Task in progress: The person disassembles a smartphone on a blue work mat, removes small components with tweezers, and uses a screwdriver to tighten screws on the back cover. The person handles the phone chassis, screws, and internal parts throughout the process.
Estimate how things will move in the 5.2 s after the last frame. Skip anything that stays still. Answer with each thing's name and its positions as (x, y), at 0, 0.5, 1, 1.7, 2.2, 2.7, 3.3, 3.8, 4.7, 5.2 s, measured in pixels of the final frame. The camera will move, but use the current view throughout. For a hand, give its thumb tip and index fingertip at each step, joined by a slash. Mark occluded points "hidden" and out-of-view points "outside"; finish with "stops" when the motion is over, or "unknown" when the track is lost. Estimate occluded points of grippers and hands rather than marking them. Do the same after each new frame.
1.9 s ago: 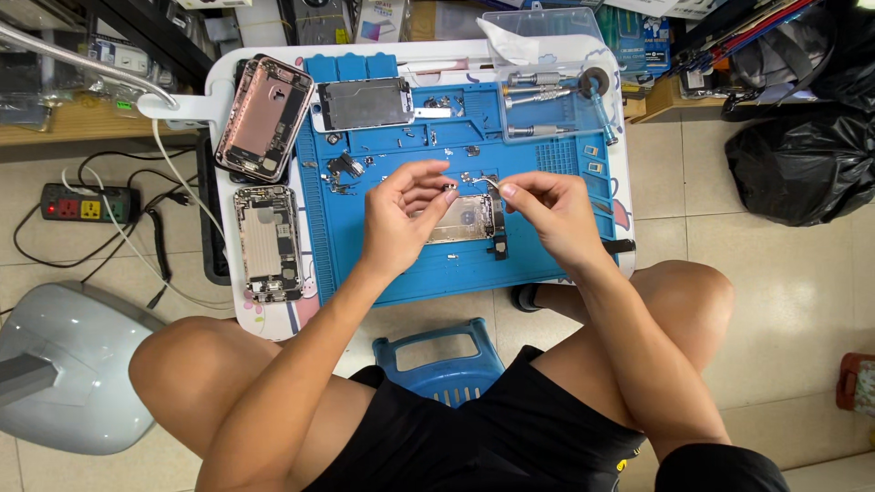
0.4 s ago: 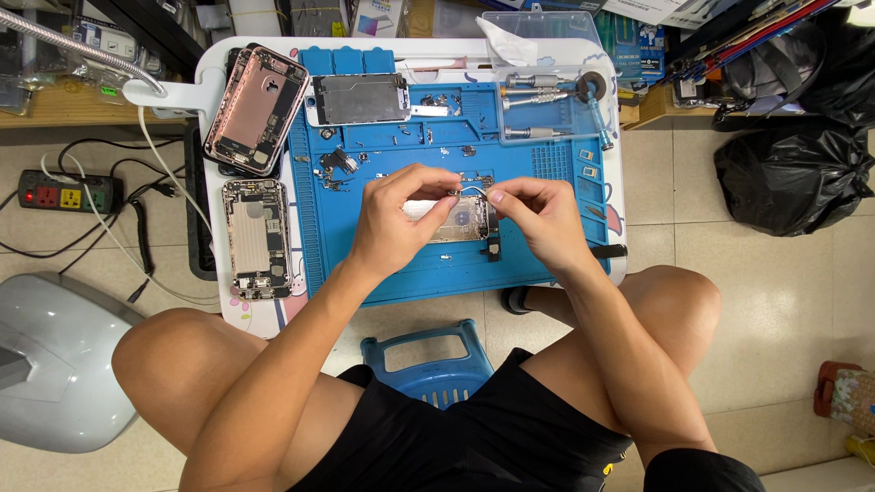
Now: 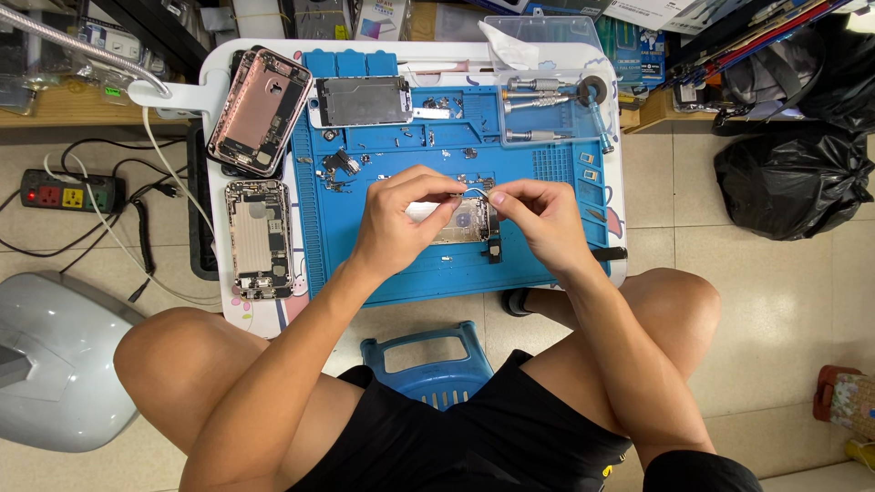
curved metal tweezers: (511, 201) (512, 203) (514, 200) (500, 234) (512, 234) (524, 202) (516, 207) stops
small phone camera module: (458, 194) (459, 197) (458, 196) (458, 215) (454, 213) (453, 200) stops
left hand: (453, 200)/(464, 189) (454, 204)/(463, 192) (455, 205)/(461, 177) (463, 224)/(468, 200) (458, 223)/(465, 204) (457, 212)/(462, 172) (452, 203)/(462, 181) (455, 204)/(464, 193) (456, 203)/(458, 190) (459, 211)/(458, 189)
right hand: (491, 195)/(482, 197) (490, 197)/(482, 197) (491, 192)/(484, 193) (504, 238)/(492, 230) (508, 236)/(498, 226) (506, 193)/(500, 194) (494, 196)/(487, 201) (494, 195)/(486, 202) (497, 191)/(490, 192) (487, 204)/(489, 193)

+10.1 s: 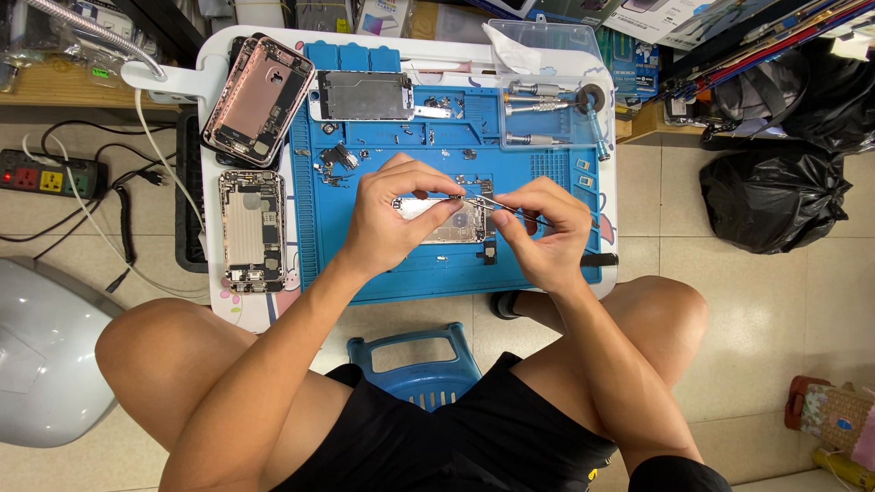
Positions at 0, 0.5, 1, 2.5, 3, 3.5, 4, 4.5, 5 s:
curved metal tweezers: (520, 213) (515, 215) (516, 214) (516, 214) (525, 199) (497, 194) (416, 151) (396, 149) (480, 170)
small phone camera module: (457, 197) (457, 202) (457, 200) (456, 198) (439, 179) (390, 155) (318, 138) (319, 133) (379, 159)
left hand: (460, 204)/(461, 193) (461, 208)/(463, 197) (462, 207)/(461, 194) (461, 209)/(459, 189) (449, 192)/(448, 172) (397, 165)/(399, 145) (329, 148)/(325, 126) (326, 142)/(325, 121) (384, 165)/(383, 147)
right hand: (491, 208)/(495, 199) (488, 210)/(489, 201) (490, 209)/(492, 200) (489, 209)/(492, 201) (505, 188)/(500, 184) (474, 179)/(469, 167) (393, 147)/(390, 138) (375, 149)/(372, 145) (459, 163)/(452, 157)

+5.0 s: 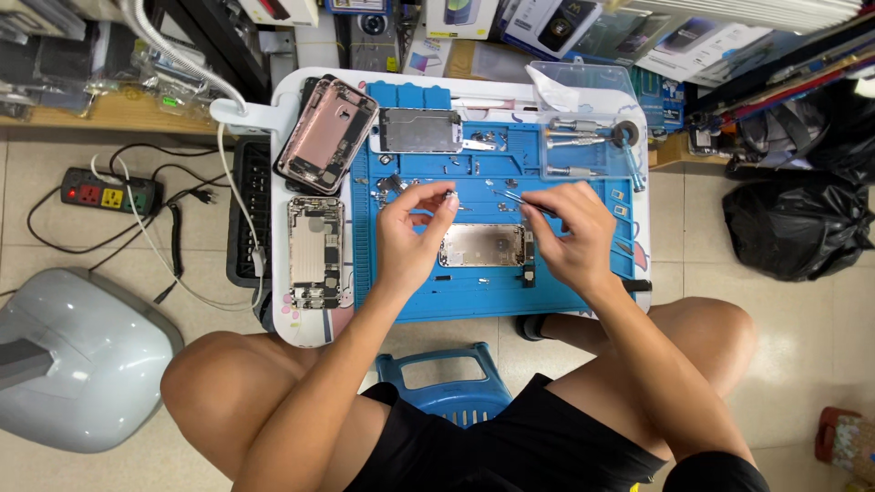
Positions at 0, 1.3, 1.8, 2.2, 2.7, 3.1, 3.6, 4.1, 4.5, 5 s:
curved metal tweezers: (540, 206) (575, 235) (574, 235) (585, 229) (578, 230) (576, 225) (572, 228) (565, 226) (576, 226) (563, 229)
small phone camera module: (450, 194) (521, 221) (523, 223) (515, 211) (525, 222) (522, 216) (514, 213) stops
left hand: (455, 200)/(452, 183) (524, 226)/(526, 212) (524, 227)/(532, 216) (516, 219)/(524, 204) (530, 229)/(536, 217) (524, 222)/(529, 211) (520, 219)/(524, 204) (520, 218)/(522, 200) (514, 214)/(514, 197) (512, 219)/(512, 198)
right hand: (521, 199)/(516, 194) (565, 225)/(559, 229) (566, 226)/(558, 229) (570, 224)/(565, 222) (561, 220)/(557, 216) (558, 217)/(553, 213) (554, 218)/(554, 212) (551, 219)/(549, 213) (560, 216)/(557, 212) (555, 221)/(547, 222)

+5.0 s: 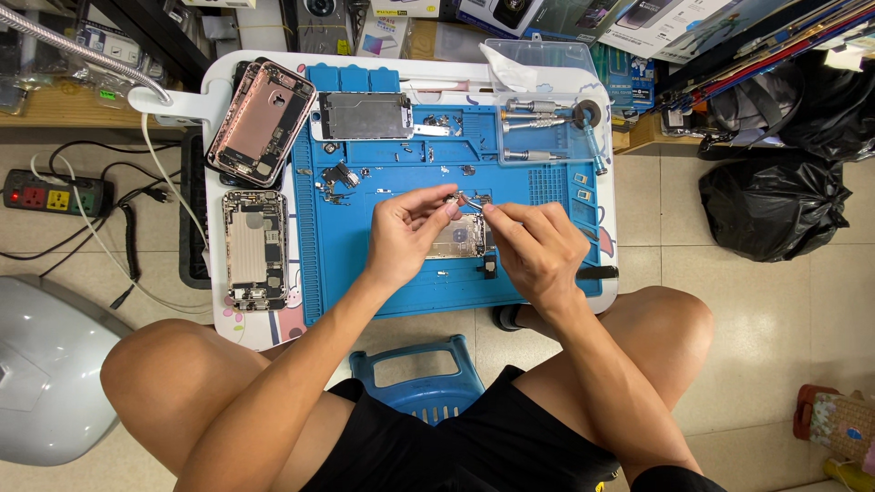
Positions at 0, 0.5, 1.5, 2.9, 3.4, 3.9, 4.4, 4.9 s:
curved metal tweezers: (503, 219) (506, 222) (500, 226) (510, 222) (512, 222) (511, 226) (557, 212) (573, 248)
small phone camera module: (453, 201) (455, 202) (454, 202) (454, 203) (455, 204) (455, 206) (459, 211) (471, 221)
left hand: (456, 209)/(455, 186) (457, 209)/(462, 191) (458, 207)/(461, 189) (462, 212)/(464, 193) (463, 212)/(465, 192) (462, 216)/(460, 191) (468, 221)/(462, 200) (473, 228)/(472, 218)
right hand: (495, 210)/(486, 212) (497, 215)/(488, 215) (493, 217)/(481, 216) (492, 211)/(488, 206) (492, 211)/(488, 204) (489, 216)/(486, 208) (543, 202)/(548, 186) (558, 245)/(557, 237)

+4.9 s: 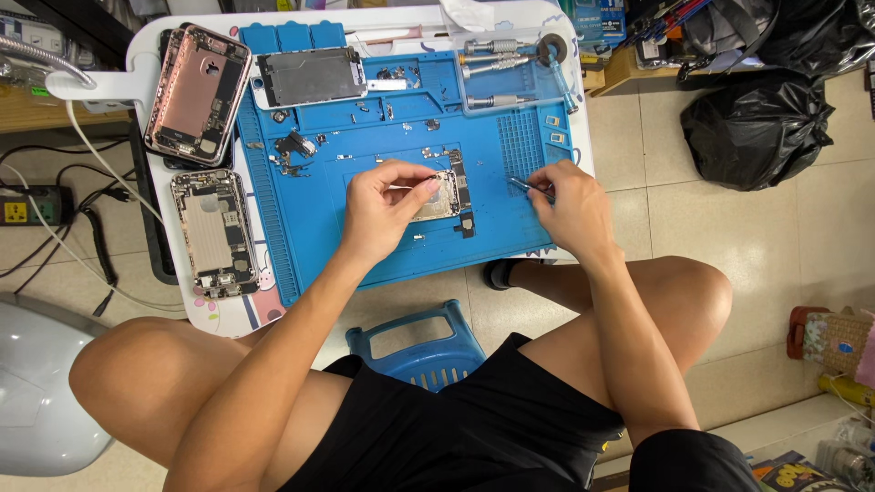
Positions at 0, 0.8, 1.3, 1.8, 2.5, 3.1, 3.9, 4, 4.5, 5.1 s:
small phone camera module: (436, 178) (424, 173) (413, 177) (422, 174) (409, 199) (400, 197) (422, 171) stops
gold empty phone chassis: (425, 200) (425, 200) (425, 200) (406, 200) (404, 202) (405, 201) (423, 186) (431, 193) (446, 207) (448, 210)
left hand: (439, 185)/(437, 175) (421, 179)/(422, 162) (404, 185)/(409, 172) (356, 202)/(353, 203) (359, 202)/(358, 216) (356, 199)/(361, 215) (379, 170)/(379, 143) (390, 173)/(393, 147) (414, 185)/(421, 160) (416, 185)/(421, 161)
right hand: (534, 194)/(531, 186) (445, 192)/(438, 181) (413, 184)/(412, 175) (423, 180)/(426, 176) (419, 202)/(423, 201) (407, 200)/(413, 198) (424, 178)/(429, 175) (424, 180)/(429, 177) (431, 179)/(431, 178) (435, 172)/(431, 170)

